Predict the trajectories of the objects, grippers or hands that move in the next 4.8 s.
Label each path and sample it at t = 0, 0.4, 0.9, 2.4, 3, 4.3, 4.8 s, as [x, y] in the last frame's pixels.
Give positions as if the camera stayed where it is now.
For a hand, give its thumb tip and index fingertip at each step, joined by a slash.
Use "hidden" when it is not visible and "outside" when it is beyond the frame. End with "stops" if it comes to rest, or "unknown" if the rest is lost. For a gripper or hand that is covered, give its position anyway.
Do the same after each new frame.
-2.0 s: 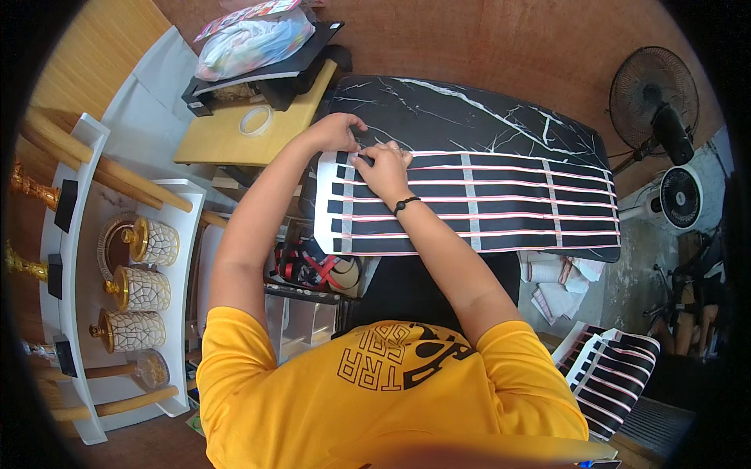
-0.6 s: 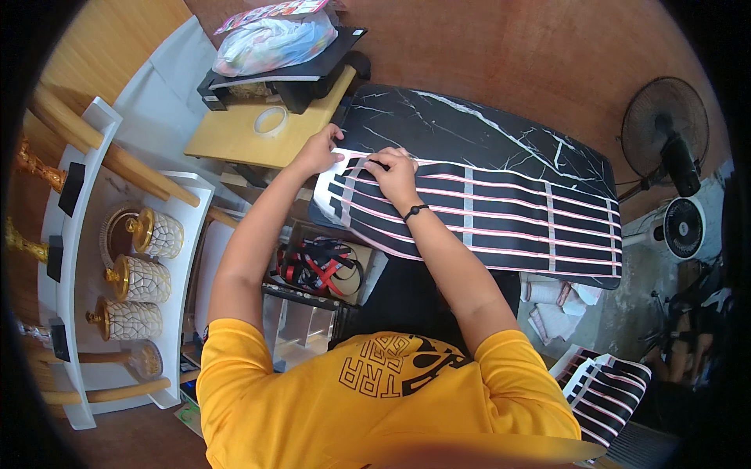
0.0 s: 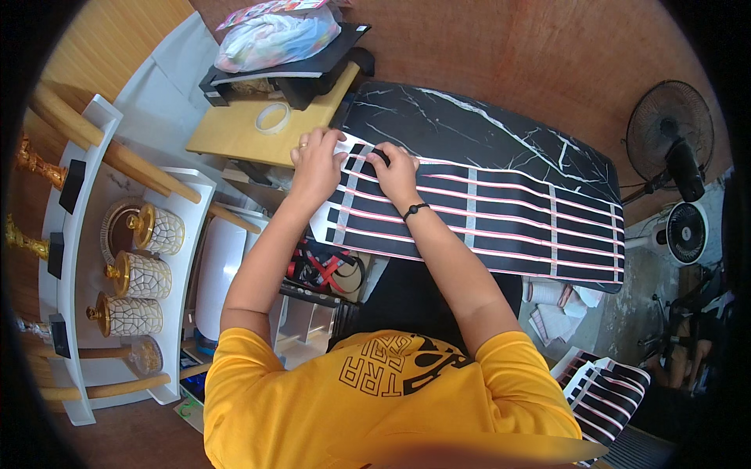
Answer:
pink printed paper sheet with black lanyard straps: [472, 215] [471, 214] [471, 214] [470, 208] [457, 204] [448, 198] [450, 199]
strip of translucent tape: [347, 199] [346, 208] [348, 207] [347, 190] [320, 194] [284, 236] [288, 242]
left hand: [343, 158]/[342, 134] [358, 163]/[343, 121] [363, 172]/[336, 126] [325, 180]/[322, 175] [291, 206]/[290, 202] [246, 249]/[246, 247] [248, 273]/[246, 269]
right hand: [369, 155]/[375, 151] [369, 157]/[373, 153] [369, 161]/[373, 157] [366, 156]/[371, 147] [346, 157]/[350, 157] [335, 184]/[338, 184] [326, 205]/[329, 203]

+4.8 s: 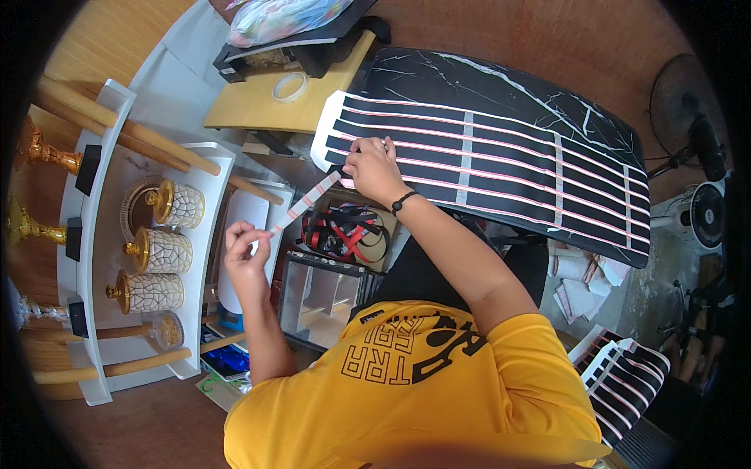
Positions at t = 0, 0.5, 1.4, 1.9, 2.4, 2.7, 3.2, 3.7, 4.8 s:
strip of translucent tape: [306, 202] [306, 217] [334, 215] hidden hidden hidden hidden [342, 193] [342, 193]
left hand: [267, 237]/[266, 234] [283, 267]/[276, 253] [337, 270]/[342, 271] [350, 155]/[335, 136] [468, 109]/[472, 101] [466, 110]/[466, 92] [469, 108]/[468, 95] [463, 124]/[457, 110] [470, 141]/[456, 116]
right hand: [348, 169]/[351, 167] [349, 166]/[351, 162] [351, 161]/[349, 156] [473, 121]/[479, 113] [471, 122]/[477, 108] [469, 121]/[477, 112] [470, 120]/[475, 119] [474, 120]/[474, 116] [479, 108]/[474, 106]

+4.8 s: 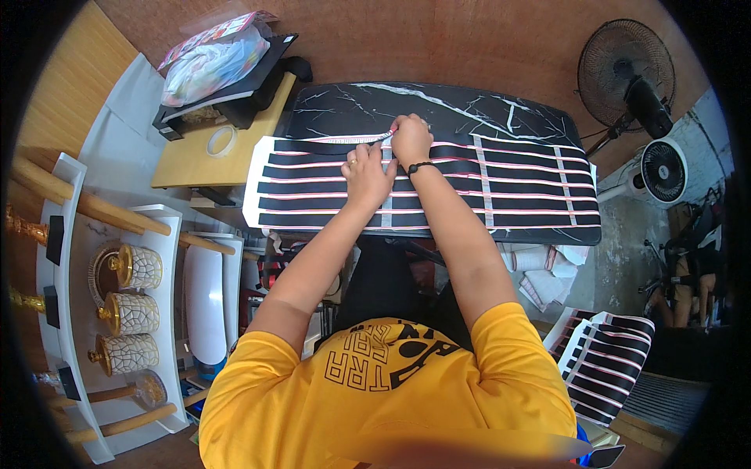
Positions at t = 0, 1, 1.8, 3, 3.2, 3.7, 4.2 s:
pink printed paper sheet with black lanyard straps: [417, 185] [420, 176] [420, 179] [403, 176] [404, 177] [400, 179] [407, 177]
strip of translucent tape: [387, 185] [390, 180] [390, 187] [334, 193] [327, 209] [317, 227] [301, 301]
left hand: [394, 165]/[378, 143] [385, 143]/[381, 141] [366, 174]/[364, 171] [310, 199]/[308, 197] [308, 223]/[307, 218] [306, 231]/[305, 230] [282, 285]/[280, 282]
right hand: [400, 130]/[395, 129] [401, 150]/[405, 143] [394, 144]/[395, 140] [358, 175]/[362, 172] [362, 167]/[365, 165] [365, 190]/[369, 184] [368, 187]/[371, 181]

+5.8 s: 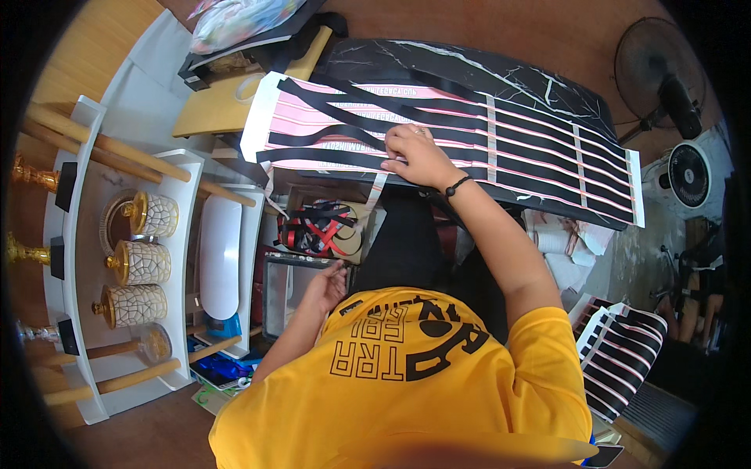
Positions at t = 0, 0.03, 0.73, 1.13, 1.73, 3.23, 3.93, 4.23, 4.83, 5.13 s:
pink printed paper sheet with black lanyard straps: [444, 136] [443, 135] [447, 128] [447, 128] [445, 129] [463, 147] [464, 148] [463, 148] [467, 149] [471, 149]
strip of translucent tape: [371, 205] [382, 181] [382, 181] [382, 181] [382, 181] hidden hidden hidden hidden hidden
left hand: [335, 262]/[340, 264] [327, 256]/[332, 258] [260, 185]/[243, 173] [264, 184]/[252, 174] [241, 175]/[245, 174] [468, 94]/[471, 91] [470, 99]/[474, 85] [469, 97]/[470, 82] [478, 96]/[472, 86] [458, 118]/[453, 109]
right hand: [386, 166]/[395, 158] [386, 165]/[394, 157] [391, 153]/[388, 150] [394, 151]/[388, 150] [389, 149]/[387, 150] [468, 107]/[476, 100] [469, 105]/[477, 102] [468, 104]/[477, 102] [477, 114]/[482, 108] [488, 114]/[488, 113]

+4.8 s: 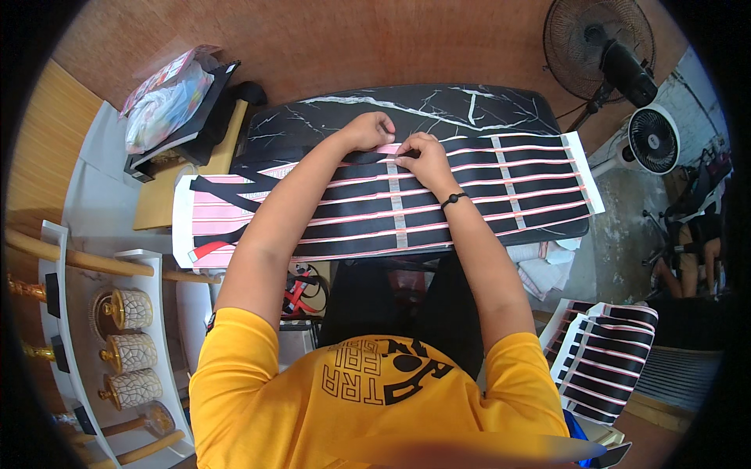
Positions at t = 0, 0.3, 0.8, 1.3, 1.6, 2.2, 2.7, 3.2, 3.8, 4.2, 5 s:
left hand: [396, 141]/[390, 131] [374, 176]/[368, 166] [368, 175]/[362, 174] [381, 171]/[374, 163] [380, 158]/[376, 146] [378, 151]/[382, 141] [391, 183]/[378, 162] [391, 182]/[378, 161] [399, 161]/[390, 158] [400, 164]/[391, 163] [398, 169]/[395, 155]
right hand: [397, 161]/[401, 154] [409, 158]/[408, 158] [410, 158]/[405, 157] [410, 154]/[404, 151] [412, 152]/[403, 145] [403, 152]/[397, 142] [397, 153]/[398, 149] [403, 148]/[404, 144] [405, 152]/[404, 141] [410, 137]/[407, 131] [409, 161]/[406, 149]

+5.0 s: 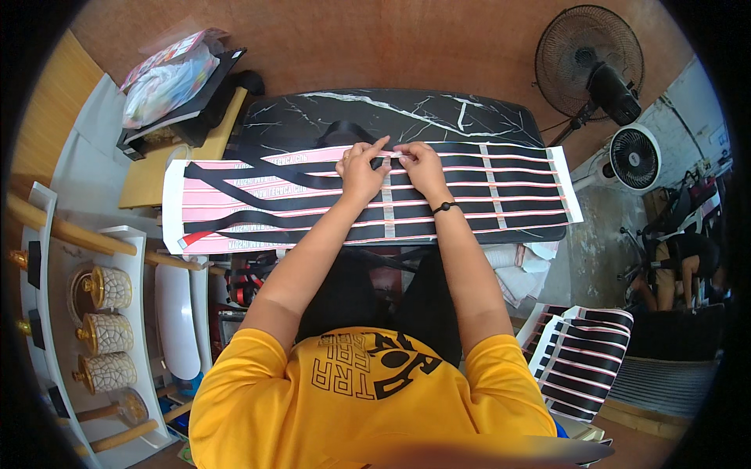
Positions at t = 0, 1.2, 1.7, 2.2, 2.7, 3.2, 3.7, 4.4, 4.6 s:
pink printed paper sheet with black lanyard straps: [387, 193] [385, 190] [379, 193] [379, 185] [376, 186] [374, 183] [374, 176] [363, 180] [360, 180]
strip of translucent tape: [387, 196] [385, 196] [376, 192] [371, 199] [367, 208] [341, 214] [358, 257] [382, 256] [381, 235]
left hand: [389, 167]/[387, 153] [373, 199]/[372, 193] [354, 210]/[353, 203] [342, 221]/[343, 214] [338, 235]/[338, 231] [310, 240]/[309, 232] [341, 314]/[351, 309] [383, 335]/[399, 315] [409, 370]/[435, 357]
right hand: [400, 160]/[398, 149] [395, 163]/[397, 162] [390, 179]/[394, 177] [398, 188]/[401, 187] [386, 192]/[390, 191] [380, 199]/[381, 195] [377, 197]/[383, 195] [378, 201]/[382, 185] [379, 200]/[381, 185]

